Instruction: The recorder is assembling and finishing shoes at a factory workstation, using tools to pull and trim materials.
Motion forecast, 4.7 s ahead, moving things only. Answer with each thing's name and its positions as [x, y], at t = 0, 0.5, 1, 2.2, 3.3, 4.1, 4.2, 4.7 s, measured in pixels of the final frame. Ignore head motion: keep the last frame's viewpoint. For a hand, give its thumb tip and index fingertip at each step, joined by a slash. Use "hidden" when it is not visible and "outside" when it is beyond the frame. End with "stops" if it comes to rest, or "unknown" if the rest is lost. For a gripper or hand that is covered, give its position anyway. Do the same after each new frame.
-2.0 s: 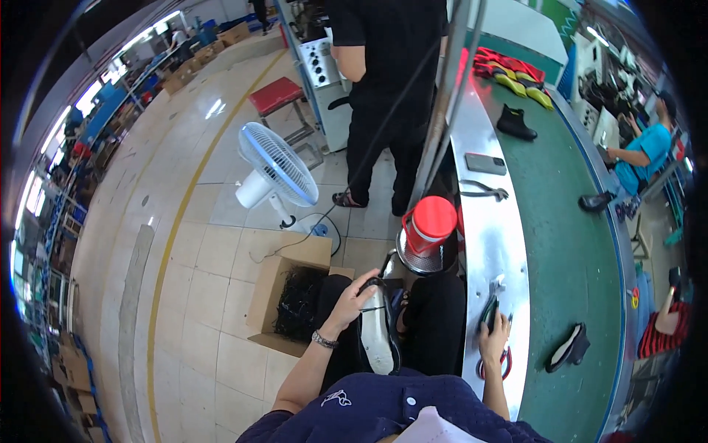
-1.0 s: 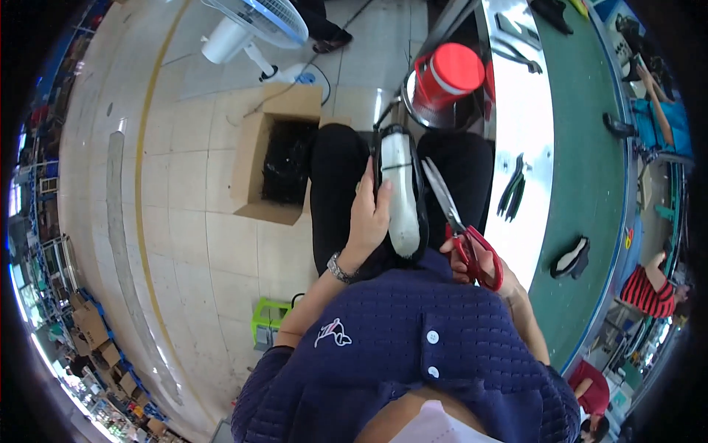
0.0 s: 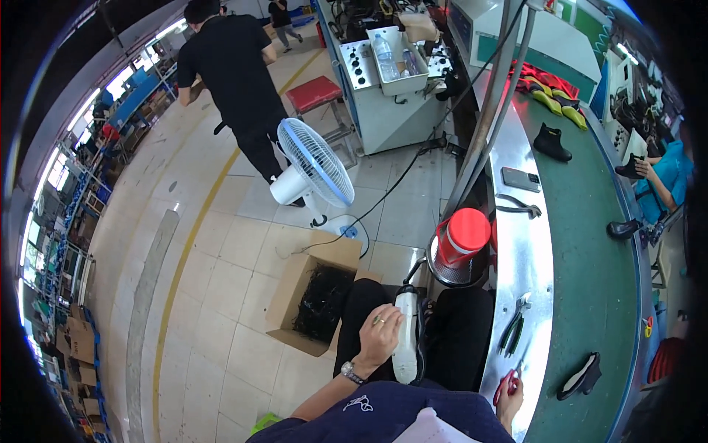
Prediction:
black ankle boot with white insole: [408, 336] [412, 334] [412, 334] [462, 284] [442, 295] stops
red-handled scissors: [511, 379] [526, 404] [518, 407] stops
green-handled lasting pliers: [514, 323] [514, 323] [514, 317] [483, 304] [484, 291] [476, 290] [475, 276] [464, 291]
left hand: [403, 318]/[402, 314] [384, 313]/[385, 312] [303, 274]/[296, 261] [450, 299]/[448, 264] [454, 313]/[458, 285] [449, 312]/[453, 287] [450, 310]/[453, 289] [435, 302]/[437, 282]
right hand: [503, 383]/[511, 383] [516, 383]/[530, 378] [490, 334]/[514, 329] [473, 308]/[467, 285] [485, 300]/[486, 273] [475, 299]/[478, 268] [473, 297]/[479, 264] [469, 306]/[468, 271]

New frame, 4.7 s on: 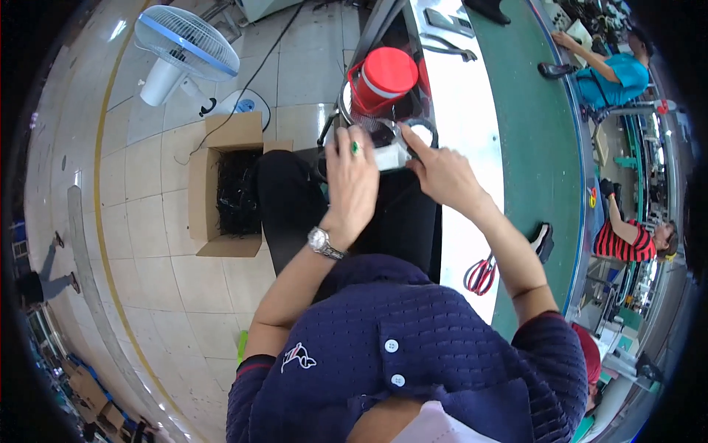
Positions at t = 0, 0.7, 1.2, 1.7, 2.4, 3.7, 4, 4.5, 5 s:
black ankle boot with white insole: [384, 151] [374, 152] [368, 198] [350, 206] [352, 204] [350, 205] [341, 199] [291, 202] [270, 199]
green-handled lasting pliers: [405, 144] [378, 131] [416, 182] [341, 226] [354, 220] [319, 225] [313, 235] [333, 193] [459, 203]
left hand: [367, 163]/[364, 137] [353, 182]/[335, 137] [364, 229]/[315, 183] [322, 234]/[314, 224] [329, 197]/[324, 173] [331, 235]/[316, 199] [318, 236]/[315, 205] [266, 221]/[297, 213] [282, 205]/[278, 196]
right hand: [412, 162]/[405, 119] [383, 166]/[387, 116] [417, 196]/[413, 165] [372, 244]/[339, 214] [374, 236]/[335, 198] [349, 234]/[311, 208] [353, 245]/[309, 218] [355, 223]/[339, 184] [446, 216]/[461, 198]

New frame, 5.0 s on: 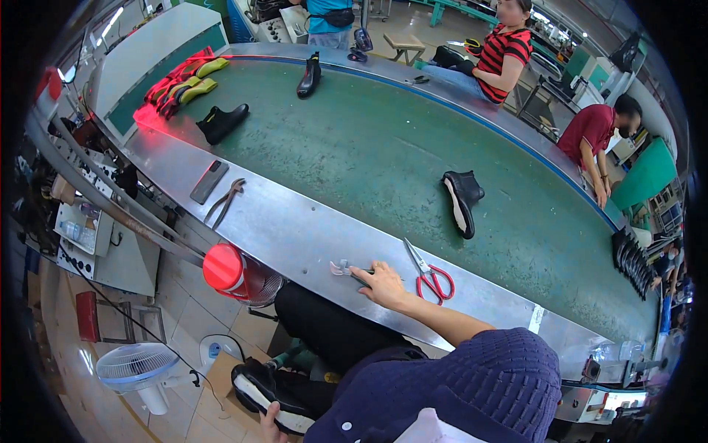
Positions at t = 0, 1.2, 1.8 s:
black ankle boot with white insole: [277, 399] [290, 236] [307, 243]
left hand: [272, 405]/[271, 398] [323, 266]/[271, 221] [327, 279]/[287, 236]
right hand: [359, 292]/[349, 270] [317, 269]/[303, 231] [320, 254]/[307, 223]

